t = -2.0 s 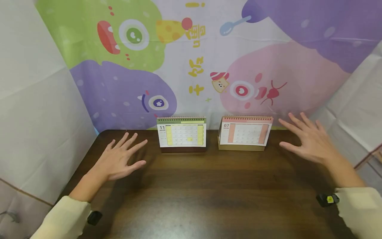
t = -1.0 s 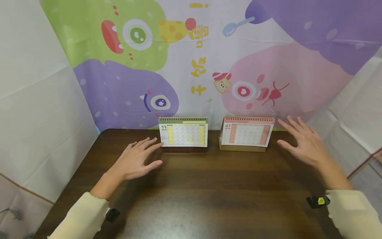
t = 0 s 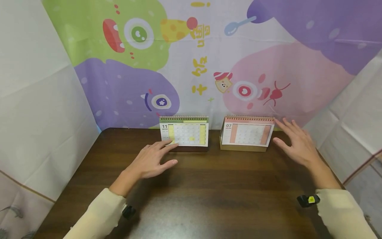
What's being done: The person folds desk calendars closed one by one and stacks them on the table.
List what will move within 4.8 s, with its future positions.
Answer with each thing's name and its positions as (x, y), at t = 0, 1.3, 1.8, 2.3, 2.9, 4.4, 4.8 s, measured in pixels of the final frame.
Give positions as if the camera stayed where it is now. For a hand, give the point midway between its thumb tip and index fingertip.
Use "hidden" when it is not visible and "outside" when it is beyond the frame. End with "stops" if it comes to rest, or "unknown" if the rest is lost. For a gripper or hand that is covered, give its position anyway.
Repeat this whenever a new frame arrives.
left hand: (177, 150) (195, 148) (201, 147) (205, 145) (209, 143) (214, 134) (218, 134)
right hand: (268, 128) (265, 127) (265, 125) (266, 123) (267, 122) (273, 118) (274, 118)

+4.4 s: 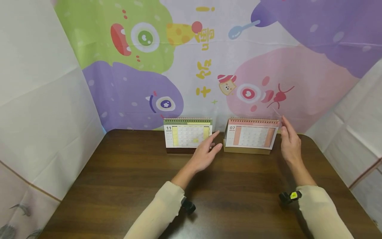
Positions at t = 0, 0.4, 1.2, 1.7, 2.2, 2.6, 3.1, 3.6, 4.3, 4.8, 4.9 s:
left hand: (217, 136) (222, 136) (226, 136) (228, 137) (229, 138) (229, 138) (229, 138) (228, 136) stops
right hand: (276, 121) (278, 120) (279, 121) (278, 122) (276, 123) (276, 123) (276, 124) (276, 127) stops

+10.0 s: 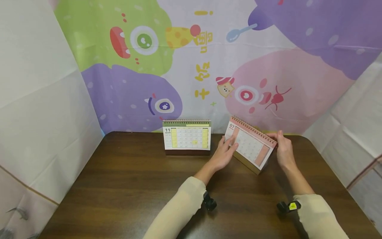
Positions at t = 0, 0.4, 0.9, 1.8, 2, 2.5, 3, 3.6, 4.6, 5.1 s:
right hand: (267, 133) (266, 134) (267, 133) (264, 135) (263, 136) (262, 136) (264, 134) (269, 139) (277, 151) (276, 152)

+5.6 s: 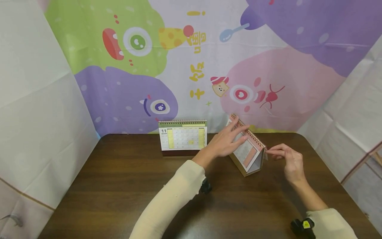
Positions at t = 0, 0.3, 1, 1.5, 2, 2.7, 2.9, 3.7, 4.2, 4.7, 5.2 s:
left hand: (244, 131) (244, 132) (243, 132) (243, 132) (242, 133) (237, 124) (228, 113) (215, 114) (208, 120) (204, 125) (208, 131)
right hand: (271, 147) (273, 146) (273, 142) (275, 139) (272, 138) (266, 141) (264, 143) (259, 145) (258, 147) stops

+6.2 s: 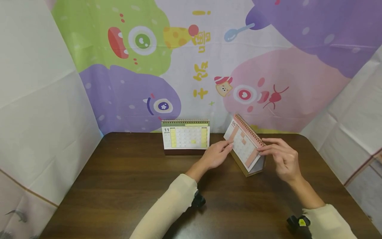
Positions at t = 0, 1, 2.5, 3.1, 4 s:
left hand: (229, 141) (236, 143) (244, 128) stops
right hand: (262, 149) (263, 150) (271, 153) stops

